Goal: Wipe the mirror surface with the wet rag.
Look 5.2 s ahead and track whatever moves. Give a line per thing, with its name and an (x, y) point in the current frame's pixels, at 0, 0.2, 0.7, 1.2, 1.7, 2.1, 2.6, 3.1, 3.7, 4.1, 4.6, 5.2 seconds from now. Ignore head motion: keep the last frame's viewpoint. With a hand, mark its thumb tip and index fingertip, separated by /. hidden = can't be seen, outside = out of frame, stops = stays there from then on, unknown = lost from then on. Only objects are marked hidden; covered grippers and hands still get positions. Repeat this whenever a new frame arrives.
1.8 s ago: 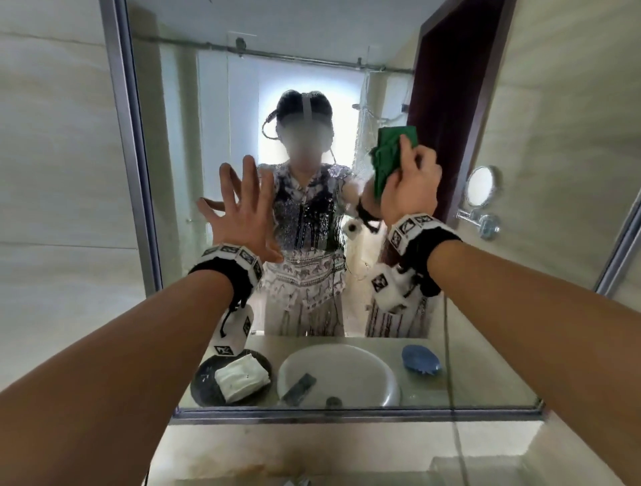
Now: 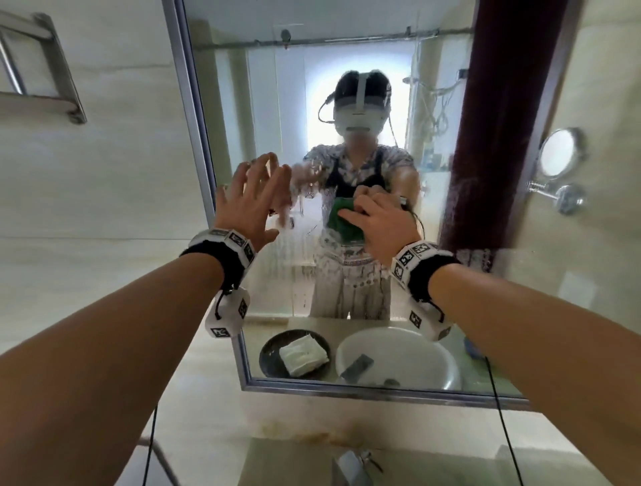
green rag: (346, 218) (365, 155) (302, 209) (310, 154) (260, 227) (260, 221) (221, 150) (236, 241) (258, 285) (308, 256) (423, 279) outside
left hand: (277, 238)/(281, 168) (252, 235)/(242, 157) (237, 251)/(219, 166) (239, 250)/(218, 166) (237, 248)/(217, 168) (229, 262)/(207, 181) (228, 262)/(204, 182) (229, 258)/(206, 186) (230, 269)/(203, 190) (221, 251)/(206, 193) (333, 286)/(334, 236) (617, 330)/(610, 264)
right hand: (364, 231)/(346, 213) (373, 168)/(374, 139) (320, 226)/(303, 205) (317, 178)/(311, 142) (274, 237)/(257, 224) (279, 234)/(260, 213) (235, 165)/(225, 142) (244, 252)/(233, 238) (267, 294)/(254, 287) (325, 262)/(312, 250) (445, 276)/(422, 264) outside

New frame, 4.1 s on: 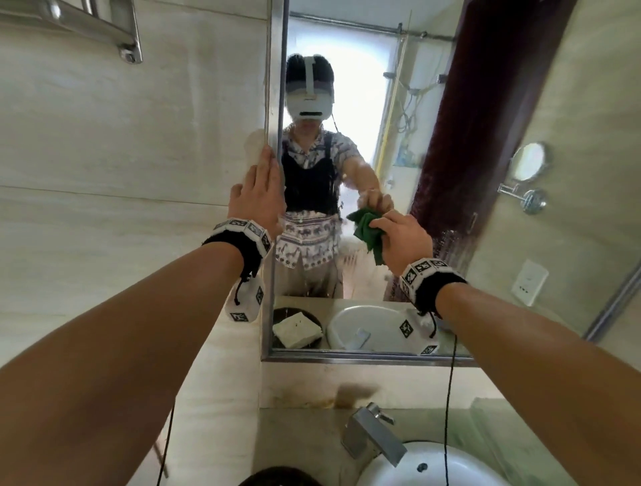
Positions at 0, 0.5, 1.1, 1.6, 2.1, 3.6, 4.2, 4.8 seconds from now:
green rag: (367, 230) (501, 253) outside outside outside (588, 282) (549, 278) (583, 223)
left hand: (280, 221)/(274, 160) (421, 257)/(417, 213) (636, 294)/(629, 247) (563, 281)/(563, 242) (538, 271)/(557, 224) (536, 290)/(553, 228) (503, 281)/(509, 224) (499, 290)/(500, 227)
right hand: (384, 238)/(370, 226) (522, 251)/(499, 240) outside outside outside (604, 287)/(595, 278) (567, 288)/(554, 276) (599, 233)/(595, 212)

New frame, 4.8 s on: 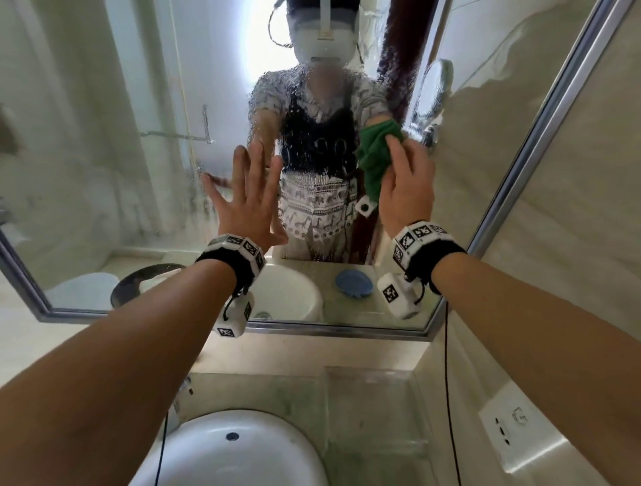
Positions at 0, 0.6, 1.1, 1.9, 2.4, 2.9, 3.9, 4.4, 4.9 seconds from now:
green rag: (377, 155) (336, 232) (309, 169) (290, 127) (276, 243) (273, 125) (212, 127) (209, 244) (168, 127)
left hand: (291, 246)/(270, 161) (292, 245)/(271, 165) (245, 227)/(214, 152) (240, 235)/(212, 156) (236, 233)/(212, 156) (172, 217)/(153, 147) (167, 230)/(128, 139) (162, 230)/(129, 142) (99, 218)/(72, 147)
right hand: (395, 169)/(392, 139) (359, 241)/(336, 223) (333, 184)/(316, 158) (306, 146)/(303, 109) (287, 247)/(272, 240) (295, 145)/(283, 107) (231, 140)/(220, 106) (226, 253)/(201, 243) (183, 143)/(179, 106)

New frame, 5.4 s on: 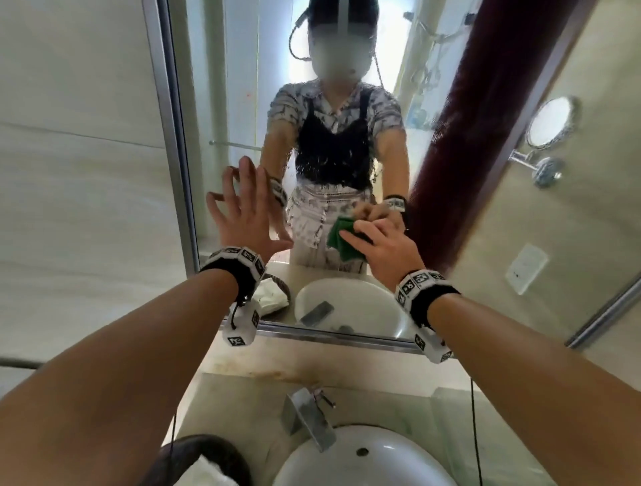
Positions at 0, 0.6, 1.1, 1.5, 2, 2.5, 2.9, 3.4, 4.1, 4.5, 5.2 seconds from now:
green rag: (346, 238) (357, 134) (320, 255) (324, 198) (295, 179) (267, 256) (257, 167) (219, 276) (271, 250) (405, 304) outside
left hand: (297, 245)/(255, 173) (295, 249)/(255, 173) (294, 252)/(256, 177) (249, 248)/(250, 183) (188, 254)/(176, 184) (191, 261)/(181, 185) (192, 258)/(180, 185) (194, 260)/(180, 187) (185, 278)/(185, 242) (307, 313)/(309, 283) (528, 375)/(522, 323)
right hand: (371, 249)/(348, 230) (369, 145)/(368, 116) (334, 267)/(313, 255) (339, 213)/(326, 188) (313, 201)/(302, 170) (292, 264)/(265, 247) (273, 185)/(265, 151) (239, 284)/(222, 273) (291, 257)/(280, 241) (435, 313)/(418, 287) outside

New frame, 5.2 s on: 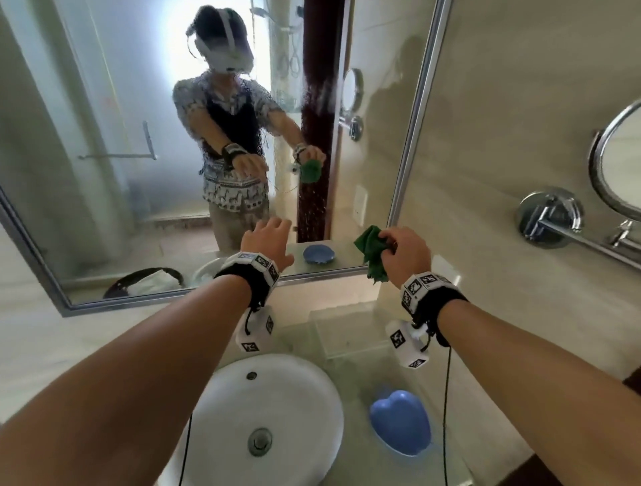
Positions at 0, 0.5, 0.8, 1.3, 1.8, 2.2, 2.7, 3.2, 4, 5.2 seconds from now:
green rag: (373, 252) (377, 236) (377, 194) (368, 244) (356, 186) (343, 248) (333, 180) (312, 244) (287, 245) (264, 245)
left hand: (292, 256)/(286, 225) (303, 247)/(297, 210) (296, 253)/(293, 205) (301, 248)/(291, 205) (302, 247)/(291, 206) (296, 244)/(291, 209) (280, 243)/(278, 206) (279, 231)/(235, 202) (273, 239)/(238, 204) (241, 235)/(190, 199)
right hand: (389, 250)/(380, 236) (389, 234)/(382, 225) (390, 197)/(384, 190) (378, 246)/(374, 244) (361, 193)/(362, 184) (356, 254)/(348, 245) (344, 187)/(338, 176) (320, 253)/(307, 246) (299, 252)/(285, 245) (277, 252)/(261, 243)

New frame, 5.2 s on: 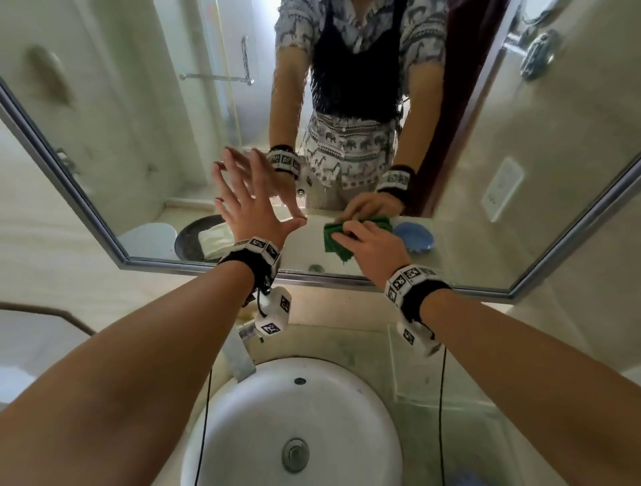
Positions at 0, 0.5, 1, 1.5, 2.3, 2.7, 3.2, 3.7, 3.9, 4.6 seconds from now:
green rag: (343, 238) (307, 166) (297, 248) (256, 143) (226, 195) (193, 198) (212, 247) (137, 163) (142, 199) (90, 166)
left hand: (312, 221)/(249, 158) (263, 214)/(196, 165) (247, 203)/(166, 159) (211, 223)/(165, 168) (197, 236)/(162, 172) (194, 231)/(161, 174) (147, 242)/(136, 196) (90, 228)/(47, 164) (95, 230)/(54, 165) (106, 235)/(59, 165)
right hand: (359, 251)/(338, 235) (316, 175)/(313, 154) (312, 264)/(291, 247) (275, 162)/(266, 129) (242, 204)/(229, 183) (215, 211)/(197, 189) (227, 261)/(204, 244) (156, 171)/(150, 150) (161, 212)/(145, 191) (112, 181)/(96, 154)

